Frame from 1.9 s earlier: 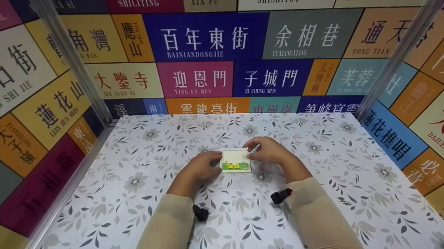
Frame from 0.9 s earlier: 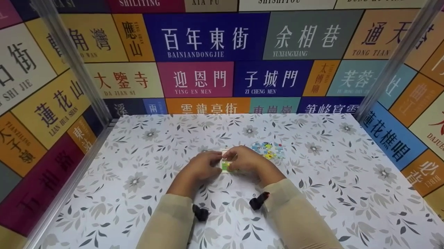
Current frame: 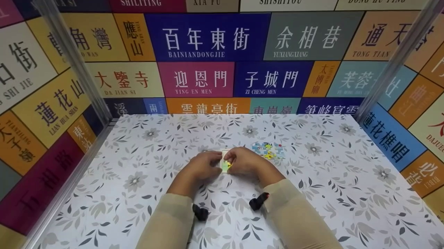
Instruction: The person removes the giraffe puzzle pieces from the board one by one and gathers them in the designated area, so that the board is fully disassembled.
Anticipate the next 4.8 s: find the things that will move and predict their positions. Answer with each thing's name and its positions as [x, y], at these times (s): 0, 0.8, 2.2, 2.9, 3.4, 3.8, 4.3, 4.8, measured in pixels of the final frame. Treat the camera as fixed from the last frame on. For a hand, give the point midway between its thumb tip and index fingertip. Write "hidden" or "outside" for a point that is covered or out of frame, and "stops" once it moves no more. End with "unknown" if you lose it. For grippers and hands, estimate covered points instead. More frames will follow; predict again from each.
green corner puzzle piece with yellow patch: [226, 165] [228, 165] [259, 161] [258, 163] hidden hidden hidden hidden
right hand: [232, 163] [234, 160] [263, 157] [263, 157] [245, 155] [237, 157] [238, 163] [238, 165]

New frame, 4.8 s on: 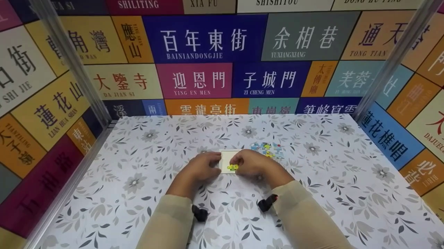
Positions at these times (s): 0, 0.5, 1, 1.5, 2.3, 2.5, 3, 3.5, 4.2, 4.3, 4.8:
yellow and green giraffe legs puzzle piece: [233, 167] [233, 167] [233, 167] [240, 158] [267, 159] [268, 160] [268, 162] stops
right hand: [237, 166] [238, 165] [239, 164] [245, 155] [273, 155] [274, 157] [274, 159] [272, 154] [247, 156] [247, 157] [247, 162]

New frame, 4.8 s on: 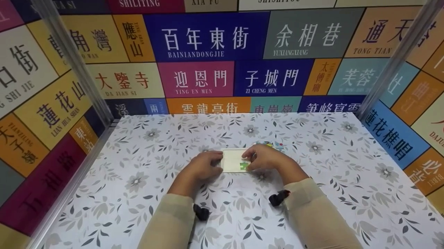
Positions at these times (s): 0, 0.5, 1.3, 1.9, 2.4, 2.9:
green corner puzzle piece: [245, 165] [245, 165] [244, 164] [257, 154] [280, 155] [283, 160]
right hand: [249, 161] [249, 163] [249, 161] [262, 150] [285, 151] [288, 158]

